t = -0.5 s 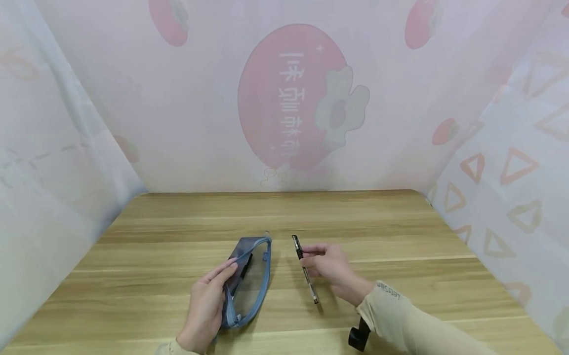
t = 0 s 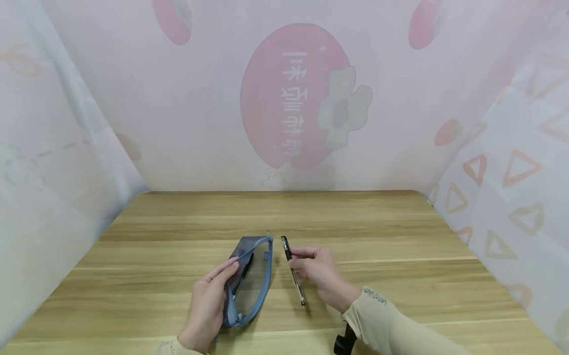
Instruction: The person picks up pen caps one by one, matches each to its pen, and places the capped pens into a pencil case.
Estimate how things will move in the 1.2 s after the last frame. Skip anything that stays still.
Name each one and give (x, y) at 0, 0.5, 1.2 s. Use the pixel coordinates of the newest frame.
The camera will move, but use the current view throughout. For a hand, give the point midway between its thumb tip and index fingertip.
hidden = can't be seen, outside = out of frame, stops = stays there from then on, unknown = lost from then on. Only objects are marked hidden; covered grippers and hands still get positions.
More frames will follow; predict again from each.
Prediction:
pen with black cap: (293, 271) (268, 280) (245, 278)
right hand: (281, 257) (259, 264) (247, 265)

